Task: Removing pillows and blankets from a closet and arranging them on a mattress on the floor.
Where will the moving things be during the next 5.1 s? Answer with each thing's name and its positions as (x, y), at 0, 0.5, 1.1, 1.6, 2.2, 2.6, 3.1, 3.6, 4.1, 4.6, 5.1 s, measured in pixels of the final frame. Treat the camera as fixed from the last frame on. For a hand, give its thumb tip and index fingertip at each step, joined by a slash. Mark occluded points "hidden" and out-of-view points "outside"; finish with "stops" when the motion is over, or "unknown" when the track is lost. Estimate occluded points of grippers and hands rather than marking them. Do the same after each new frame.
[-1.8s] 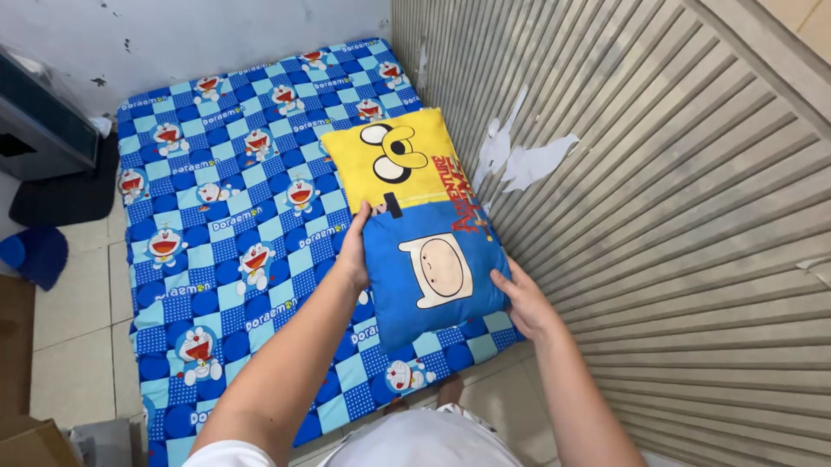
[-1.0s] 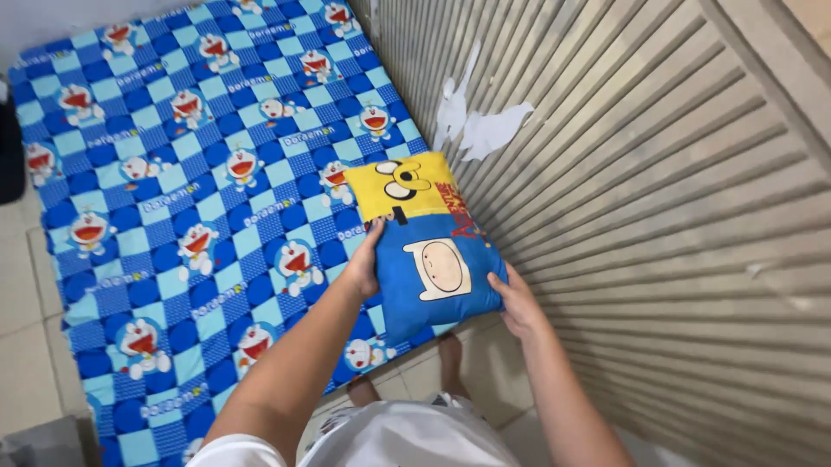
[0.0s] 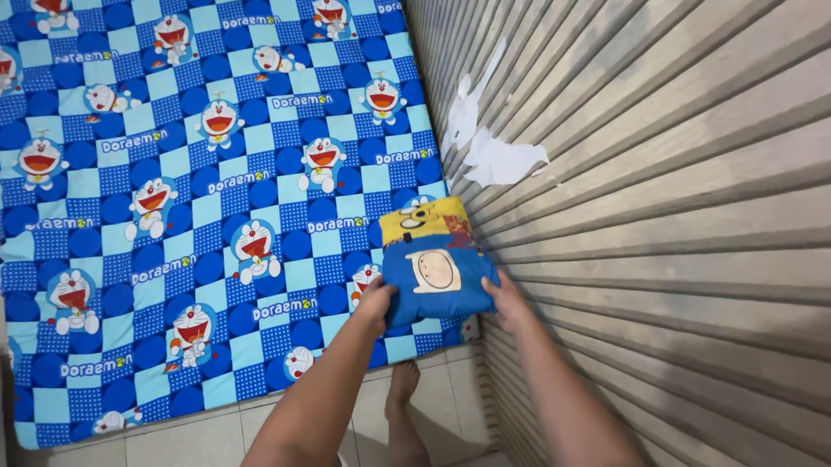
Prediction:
yellow and blue Adventure Time pillow: (432, 253) (418, 225) (418, 225) (418, 225) (418, 225) (418, 225) (418, 225) hidden hidden hidden hidden
left hand: (397, 288)/(398, 275) (399, 272)/(397, 257) (400, 266)/(401, 253) (359, 273)/(360, 255) (228, 351)/(228, 323) (97, 449)/(96, 418) outside outside outside outside unknown
right hand: (481, 278)/(482, 267) (482, 278)/(488, 255) (459, 270)/(459, 252) (442, 266)/(437, 251) (363, 293)/(355, 277) (258, 343)/(253, 331) (135, 415)/(133, 402) outside outside outside unknown

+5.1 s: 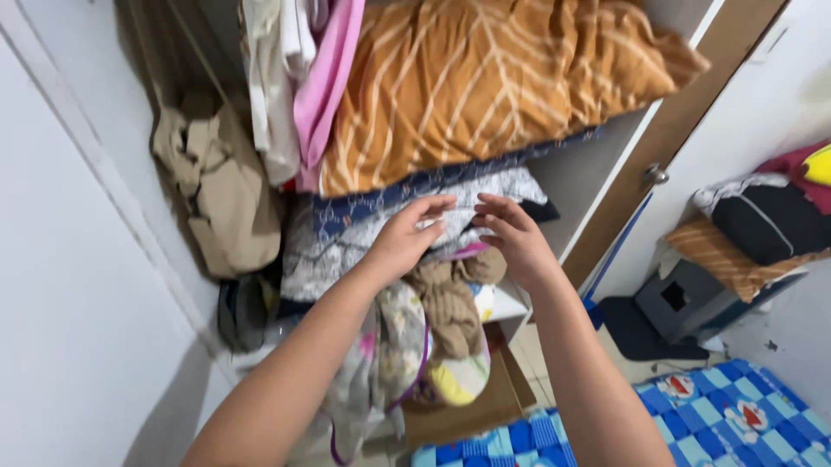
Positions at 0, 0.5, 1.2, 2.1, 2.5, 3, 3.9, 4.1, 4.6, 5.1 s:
orange striped pillow: (487, 80) (468, 41) (475, 48) (477, 25) (492, 38) (575, 118) (829, 353) outside outside outside
left hand: (444, 226)/(451, 201) (471, 77)/(481, 43) (463, 32)/(459, 35) (463, 1)/(461, 5) (474, 28)/(471, 30) (528, 114)/(526, 112) (652, 271)/(660, 253) (640, 276)/(633, 247) (695, 358)/(694, 366) outside
right hand: (488, 217)/(482, 197) (508, 145)/(532, 138) (523, 127)/(537, 123) (534, 128)/(538, 123) (545, 155)/(547, 149) (584, 233)/(587, 213) (816, 431)/(797, 387) outside outside outside

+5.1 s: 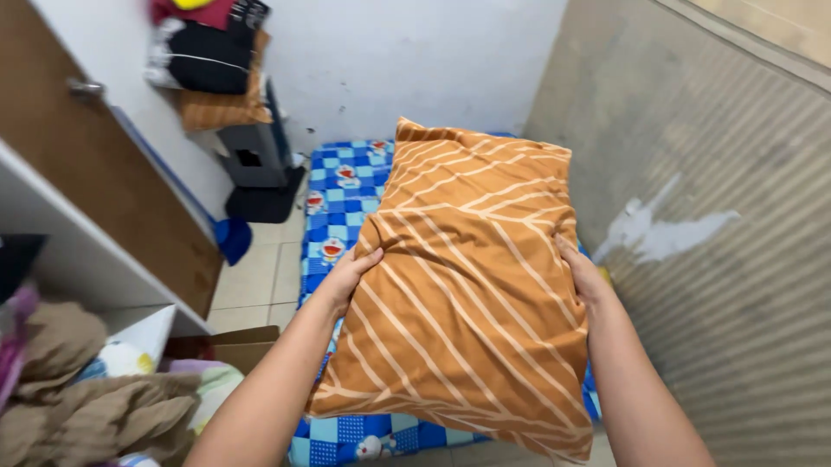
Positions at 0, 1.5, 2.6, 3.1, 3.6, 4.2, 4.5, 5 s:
orange striped pillow: (467, 266) (595, 309) (630, 307) (656, 324) (646, 320) (623, 290) (608, 312) (608, 312)
left hand: (381, 249)/(386, 239) (532, 277)/(521, 264) (579, 278)/(566, 278) (631, 299)/(605, 303) (621, 312)/(594, 304) (593, 301)/(573, 287) (616, 313)/(605, 310) (613, 313)/(605, 313)
right hand: (558, 239)/(540, 237) (728, 352)/(707, 332) (740, 315)/(736, 296) (746, 324)/(742, 307) (720, 315)/(718, 301) (691, 293)/(691, 279) (670, 342)/(675, 324) (657, 335)/(657, 323)

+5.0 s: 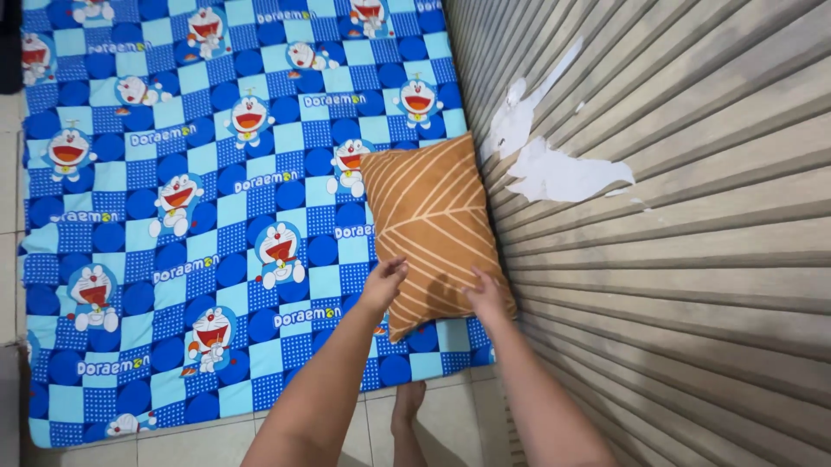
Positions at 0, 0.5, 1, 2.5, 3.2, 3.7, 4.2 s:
left hand: (406, 267)/(404, 259) (349, 282)/(353, 269) (275, 309)/(283, 290) (94, 465)/(107, 430) outside outside outside
right hand: (462, 288)/(472, 267) (445, 285)/(452, 262) (420, 289)/(421, 261) (292, 372)/(283, 340) outside/(114, 443) outside outside

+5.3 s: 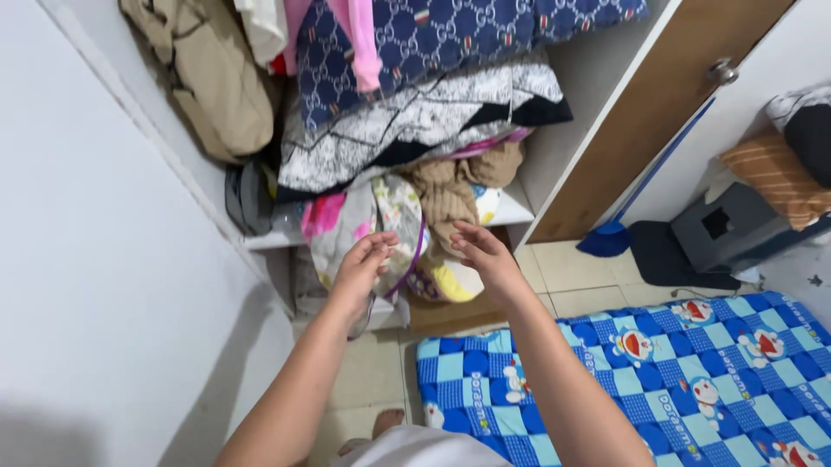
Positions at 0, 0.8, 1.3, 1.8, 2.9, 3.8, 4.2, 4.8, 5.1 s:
navy patterned pillow: (441, 36) (441, 36) outside outside (556, 0) (602, 54) (618, 106) (685, 194) (708, 250)
left hand: (384, 247)/(392, 237) (453, 90)/(461, 68) (494, 33)/outside (498, 28)/outside (462, 19)/outside outside (463, 24)/(463, 13) (545, 106)/(539, 121) (608, 160)/(611, 182)
right hand: (460, 242)/(457, 225) (502, 72)/(509, 47) (536, 39)/(565, 31) (536, 34)/(535, 47) (560, 64)/(543, 50) (625, 127)/(610, 105) (658, 168)/(639, 146) (754, 266)/(727, 240) (807, 309)/(768, 285)

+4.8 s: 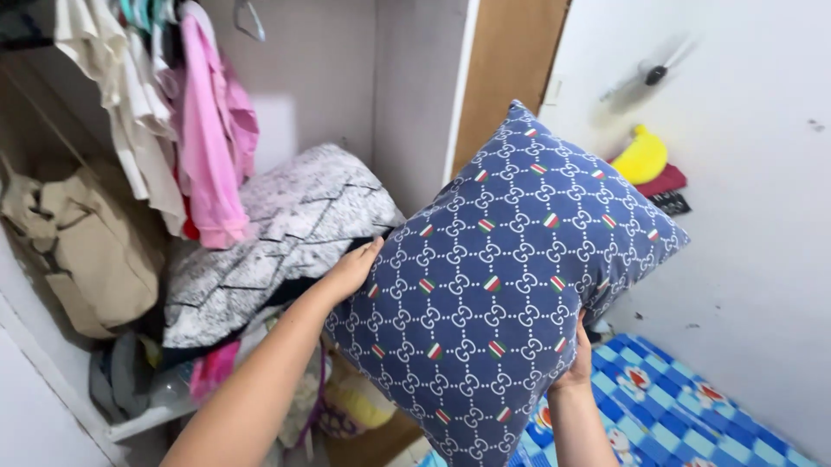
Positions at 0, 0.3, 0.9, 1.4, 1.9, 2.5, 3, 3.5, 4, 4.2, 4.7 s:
navy patterned pillow: (506, 272) (542, 310) (571, 335) (583, 337) (621, 386) outside outside outside outside outside outside
left hand: (379, 237)/(383, 248) (440, 265)/(455, 280) (492, 298)/(501, 306) (495, 303)/(504, 311) (526, 331)/(536, 334) (654, 445)/(660, 451) outside outside outside outside outside
right hand: (579, 309)/(553, 296) (626, 328)/(595, 320) (675, 345)/(632, 336) (708, 373)/(669, 371) (756, 460)/(723, 442) outside outside unknown

